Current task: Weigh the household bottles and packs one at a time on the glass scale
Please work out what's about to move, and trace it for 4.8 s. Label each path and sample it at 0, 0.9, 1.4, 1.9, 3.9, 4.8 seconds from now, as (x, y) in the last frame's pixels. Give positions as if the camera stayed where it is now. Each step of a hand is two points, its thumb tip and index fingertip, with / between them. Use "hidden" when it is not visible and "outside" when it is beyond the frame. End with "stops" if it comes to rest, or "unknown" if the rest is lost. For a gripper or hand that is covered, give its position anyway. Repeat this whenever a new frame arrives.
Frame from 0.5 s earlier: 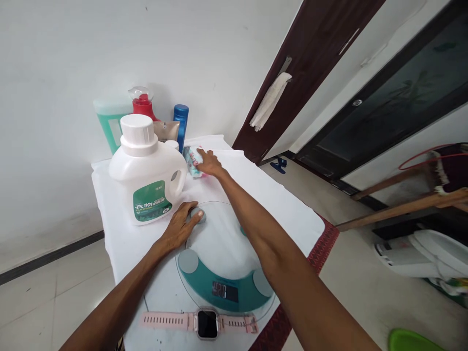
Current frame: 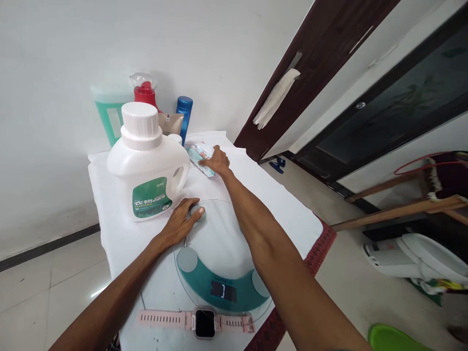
pack of wet wipes: (201, 161) (224, 233) (224, 233) (224, 233) (278, 192) (284, 194)
left hand: (203, 208)/(202, 202) (194, 197)/(199, 205) (196, 198)/(199, 208) (195, 197)/(199, 205) (197, 200)/(198, 206) (198, 204)/(202, 210)
right hand: (199, 166)/(210, 151) (236, 251)/(242, 210) (289, 213)/(269, 218) (280, 212)/(265, 220) (276, 193)/(291, 190) (166, 164)/(180, 171)

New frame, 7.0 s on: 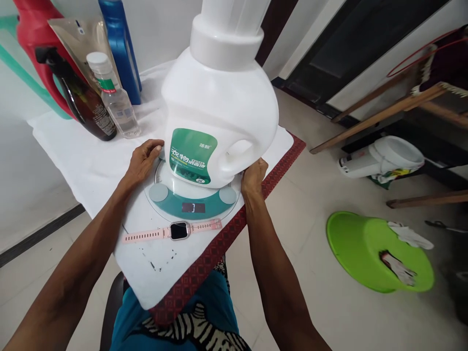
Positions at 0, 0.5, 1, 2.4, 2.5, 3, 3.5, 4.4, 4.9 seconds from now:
white detergent jug with green label: (217, 112) (217, 112) (203, 120) (227, 59) (228, 54) stops
small clear bottle with white cap: (117, 99) (117, 99) (117, 99) (117, 99) (117, 99) (115, 108) (159, 110) (203, 146) (203, 146)
right hand: (255, 142)/(246, 164) (270, 138)/(249, 148) (222, 138)/(229, 121) (225, 51)/(238, 57) (216, 51)/(237, 46) (75, 79)/(104, 83) (122, 54)/(157, 66) (272, 133)/(246, 152) (264, 140)/(244, 159)

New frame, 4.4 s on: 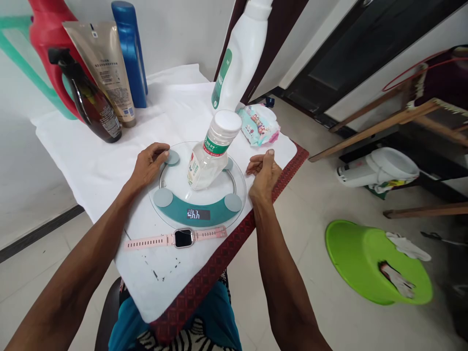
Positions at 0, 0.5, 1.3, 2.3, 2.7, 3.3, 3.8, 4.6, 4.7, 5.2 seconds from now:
small clear bottle with white cap: (210, 154) (210, 154) (205, 149) (249, 113) stops
dark olive pump bottle: (91, 100) (91, 100) (91, 100) (91, 100) (91, 100) (92, 104) (149, 85) (210, 146) stops
right hand: (282, 142)/(252, 160) (272, 149)/(250, 167) (182, 151)/(203, 141) (233, 104)/(252, 98) (212, 116)/(239, 93) (70, 116)/(92, 99) (120, 104)/(142, 89) (229, 148)/(231, 137) (262, 142)/(245, 150) (268, 152)/(246, 168)

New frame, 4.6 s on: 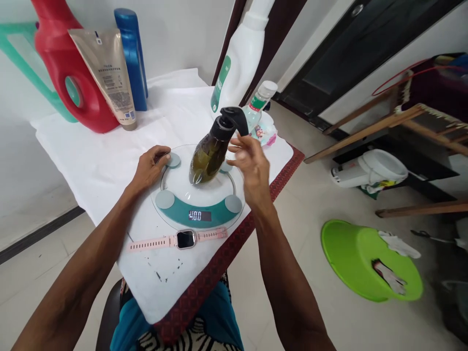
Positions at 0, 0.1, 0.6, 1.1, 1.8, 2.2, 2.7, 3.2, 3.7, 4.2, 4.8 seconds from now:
dark olive pump bottle: (212, 150) (212, 150) (212, 150) (212, 150) (299, 136) (288, 133) stops
beige squeeze tube: (110, 76) (110, 76) (110, 76) (110, 76) (110, 76) (110, 76) (110, 76) (113, 83) (149, 76) (219, 142) (222, 129)
right hand: (231, 152)/(232, 140) (262, 145)/(245, 152) (267, 154)/(246, 170) (214, 153)/(237, 133) (283, 121)/(303, 120) (278, 121)/(299, 123) (283, 114)/(337, 103) (71, 80)/(122, 58) (123, 90)/(144, 57) (191, 156)/(221, 111) (285, 167)/(260, 181)

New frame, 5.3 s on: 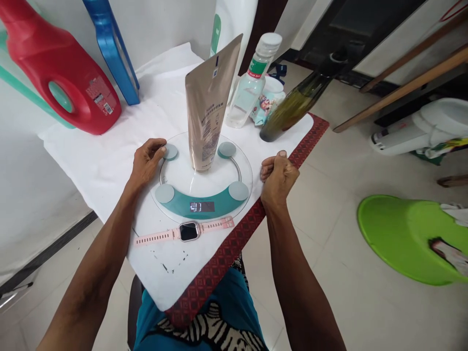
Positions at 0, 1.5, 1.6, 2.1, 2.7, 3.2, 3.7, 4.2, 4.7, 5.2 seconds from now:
beige squeeze tube: (208, 109) (203, 26) (199, 29) (202, 25) stops
blue plastic bottle: (115, 51) (115, 51) (115, 51) (115, 51) (113, 53) (120, 50) (183, 119) (198, 125) stops
left hand: (168, 148)/(166, 146) (210, 62)/(200, 57) (206, 66)/(197, 59) (132, 35)/(99, 15) (128, 72)/(110, 59) (127, 62)/(99, 63) (184, 136)/(158, 125) (192, 150)/(168, 128) (133, 120)/(143, 142) (156, 150)/(147, 124)
right hand: (290, 141)/(263, 167) (289, 143)/(263, 167) (287, 144)/(262, 168) (278, 143)/(258, 167) (257, 143)/(255, 157) (252, 144)/(242, 151) (254, 146)/(240, 149) (259, 141)/(240, 149) stops

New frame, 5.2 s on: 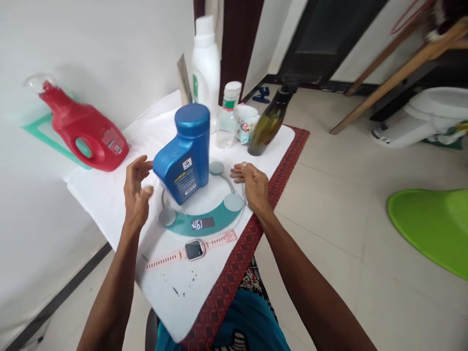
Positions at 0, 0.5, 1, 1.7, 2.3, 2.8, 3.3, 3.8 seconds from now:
blue plastic bottle: (184, 158) (175, 135) (183, 97) (190, 98) stops
red detergent jug: (88, 134) (88, 134) (88, 134) (88, 134) (89, 137) (66, 129) (174, 147) (183, 149)
left hand: (157, 177)/(151, 158) (167, 143)/(150, 139) (180, 103)/(166, 105) (175, 112)/(147, 105) (90, 133)/(89, 152) (49, 135)/(62, 176) (173, 157)/(151, 185) (178, 161)/(161, 190)
right hand: (244, 157)/(233, 169) (244, 157)/(234, 169) (240, 160)/(235, 168) (234, 169)/(234, 170) (232, 168)/(235, 171) (233, 165)/(234, 170) (237, 161)/(234, 171) (239, 161)/(235, 169)

